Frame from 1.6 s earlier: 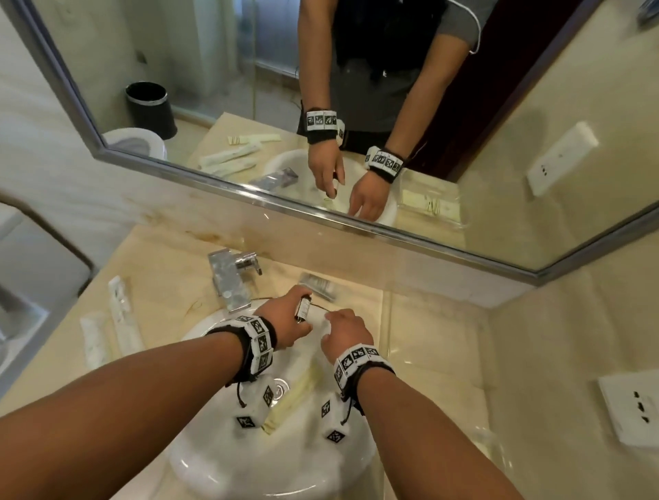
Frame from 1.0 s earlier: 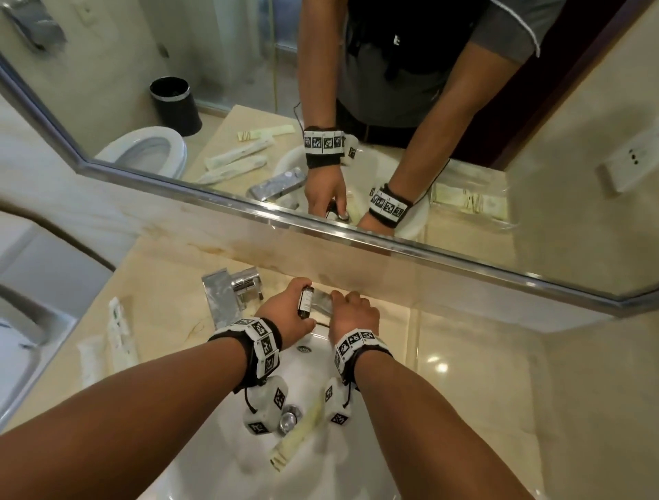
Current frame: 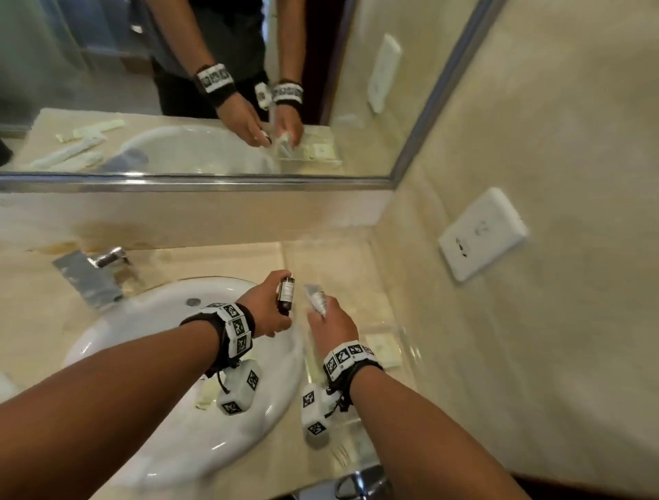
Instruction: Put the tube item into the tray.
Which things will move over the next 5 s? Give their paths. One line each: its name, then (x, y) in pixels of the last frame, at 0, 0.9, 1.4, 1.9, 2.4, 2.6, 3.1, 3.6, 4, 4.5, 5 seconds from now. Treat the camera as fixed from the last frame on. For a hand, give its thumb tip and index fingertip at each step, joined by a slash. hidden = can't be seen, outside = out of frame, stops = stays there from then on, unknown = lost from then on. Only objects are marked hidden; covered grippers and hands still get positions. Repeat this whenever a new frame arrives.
small dark bottle with white label: (285, 294) (391, 342) stops
small tube in clear wrapper: (316, 299) (424, 357) (418, 351) (413, 348) (407, 345) (407, 340) (391, 341) (382, 348) (371, 356) (359, 379) (351, 405)
left hand: (290, 322)/(292, 276) (409, 367)/(391, 330) (404, 359)/(394, 335) (400, 355)/(392, 332) (389, 339)/(390, 325) (383, 329)/(391, 320) (395, 333)/(380, 337) (368, 338)/(373, 330) (358, 349)/(355, 352) (344, 376)/(339, 375) (335, 397)/(331, 398)
right hand: (312, 310)/(318, 308) (415, 367)/(417, 364) (412, 362)/(414, 347) (409, 359)/(413, 346) (408, 359)/(411, 345) (407, 352)/(408, 338) (386, 351)/(388, 327) (379, 356)/(379, 362) (369, 365)/(372, 367) (374, 373)/(364, 371) (363, 392)/(356, 394)

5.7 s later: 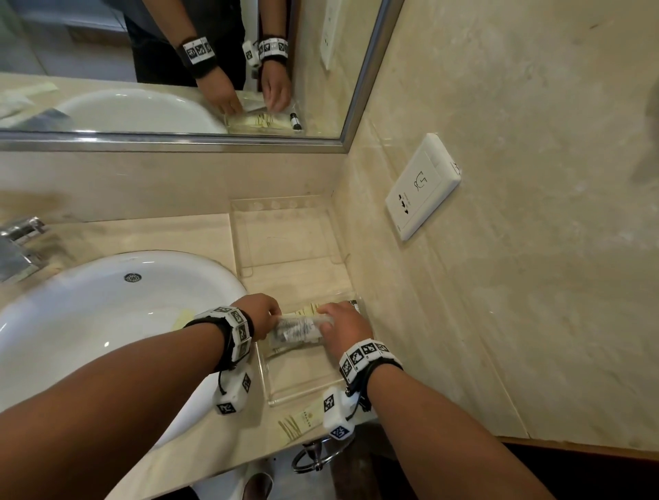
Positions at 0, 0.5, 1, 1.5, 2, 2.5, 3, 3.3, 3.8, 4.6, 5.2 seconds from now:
flat pale yellow packet: (306, 419) (306, 419) (306, 419) (306, 419) (306, 421) (301, 378) (294, 380) (293, 382) hidden hidden hidden
long pale yellow strip packet: (183, 320) (183, 320) (183, 320) (183, 320) (183, 320) (183, 320) (183, 320) (183, 320) (183, 320) (168, 365) (172, 377)
left hand: (277, 316)/(277, 321) (270, 309)/(263, 303) (266, 305)/(260, 295) (267, 334)/(264, 319) (240, 377)/(239, 359) (263, 391)/(271, 368) (272, 407)/(280, 382) (273, 402)/(280, 383) (144, 390)/(153, 370) (81, 358)/(86, 349) (66, 364)/(73, 359)
right hand: (327, 321)/(319, 311) (326, 322)/(322, 296) (321, 324)/(318, 303) (317, 408)/(315, 398) (342, 417)/(328, 399) (332, 370)/(330, 373) (318, 364)/(311, 363) (318, 378)/(300, 365) (220, 377)/(212, 365) (170, 343)/(160, 338) (175, 347)/(173, 352)

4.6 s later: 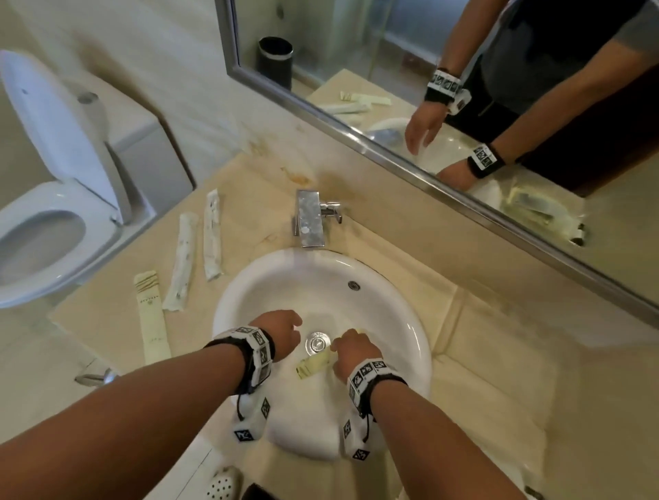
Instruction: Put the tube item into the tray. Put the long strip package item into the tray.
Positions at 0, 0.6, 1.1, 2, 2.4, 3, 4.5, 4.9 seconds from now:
long pale yellow strip packet: (317, 363) (311, 369) (271, 314) (141, 311) (148, 304) (135, 299) outside outside
long pale yellow strip packet: (151, 318) (151, 318) (151, 318) (151, 318) (152, 306) (153, 299) outside (449, 495)
left hand: (296, 329)/(298, 320) (282, 322)/(284, 318) (208, 305)/(215, 295) (117, 330)/(130, 317) (120, 340)/(135, 338) (115, 288)/(118, 256) (459, 499)/(458, 489) (438, 480)/(437, 475)
right hand: (342, 361)/(335, 345) (338, 362)/(331, 361) (290, 327)/(295, 328) (152, 334)/(155, 339) (153, 328)/(162, 333) (157, 314)/(160, 304) outside outside

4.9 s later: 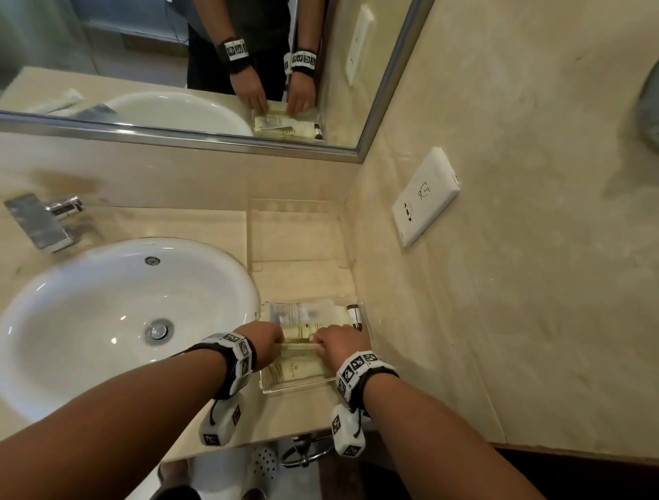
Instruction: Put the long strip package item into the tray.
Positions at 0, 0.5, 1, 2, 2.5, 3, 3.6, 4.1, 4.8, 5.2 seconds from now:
small tube in clear wrapper: (297, 313) (297, 313) (297, 313) (297, 313) (300, 313) (309, 359) (302, 359) (299, 358) (296, 356) (294, 363)
left hand: (276, 343)/(281, 342) (272, 345)/(278, 341) (275, 362)/(283, 356) (269, 329)/(276, 318) (272, 314)/(278, 307) (282, 350)/(286, 341) (280, 358)/(287, 342) (276, 365)/(286, 355) (269, 357)/(274, 338) (243, 328)/(242, 308)
right hand: (322, 342)/(316, 343) (326, 348)/(314, 349) (321, 359)/(318, 350) (324, 319)/(326, 294) (334, 307)/(327, 296) (342, 342)/(333, 337) (330, 348)/(330, 337) (317, 359)/(315, 345) (316, 354)/(314, 342) (304, 320)/(307, 301)

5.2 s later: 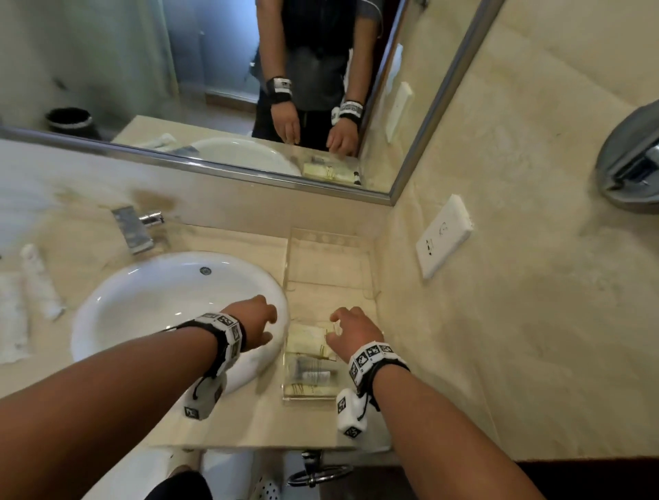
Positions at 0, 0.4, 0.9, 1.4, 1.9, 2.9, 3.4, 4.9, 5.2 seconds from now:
long white strip packet: (12, 316) (12, 316) (12, 316) (12, 316) (6, 325) (13, 286) (62, 268) (284, 338) (309, 369)
long white strip packet: (41, 281) (41, 281) (41, 281) (41, 281) (30, 275) (32, 282) (79, 267) (287, 333) (311, 364)
left hand: (273, 332)/(274, 316) (205, 300)/(205, 285) (47, 298)/(45, 277) outside (2, 327)/(19, 311) (2, 282)/(0, 284) (52, 258)/(44, 260) (256, 330)/(247, 328) (282, 363)/(275, 360)
right hand: (326, 334)/(331, 319) (249, 298)/(252, 280) (103, 280)/(108, 258) (47, 299)/(56, 275) (20, 307)/(18, 287) (38, 289)/(47, 275) (51, 275)/(56, 259) (305, 351)/(300, 347) (337, 377)/(330, 379)

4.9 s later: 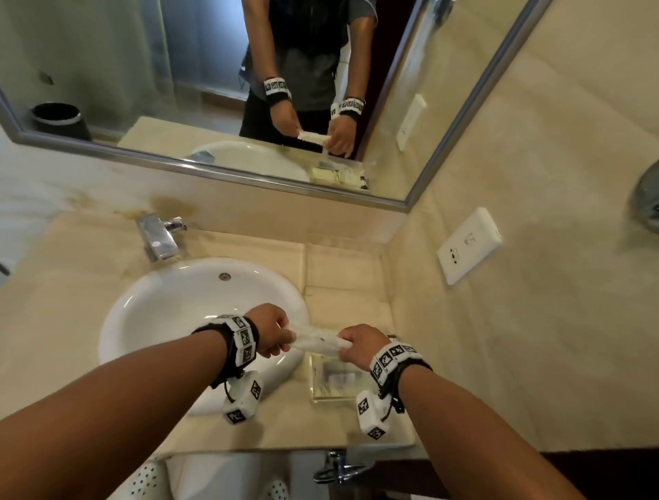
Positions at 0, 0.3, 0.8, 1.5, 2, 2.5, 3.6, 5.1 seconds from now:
long white strip packet: (317, 343) (339, 372) (341, 388) (353, 388) (352, 385) (347, 387) stops
long white strip packet: (318, 338) (340, 367) (342, 382) (354, 382) (354, 379) (347, 381) stops
left hand: (293, 337)/(284, 334) (315, 368)/(309, 365) (327, 379)/(311, 373) (331, 381)/(334, 378) (348, 365)/(346, 352) (361, 370)/(354, 339) (363, 383)/(350, 355) (330, 384)/(319, 336)
right hand: (338, 356)/(334, 352) (367, 379)/(359, 381) (375, 389)/(363, 380) (378, 387)/(377, 372) (379, 374)/(380, 360) (363, 354)/(363, 333) (362, 357)/(359, 336) (380, 388)/(382, 379)

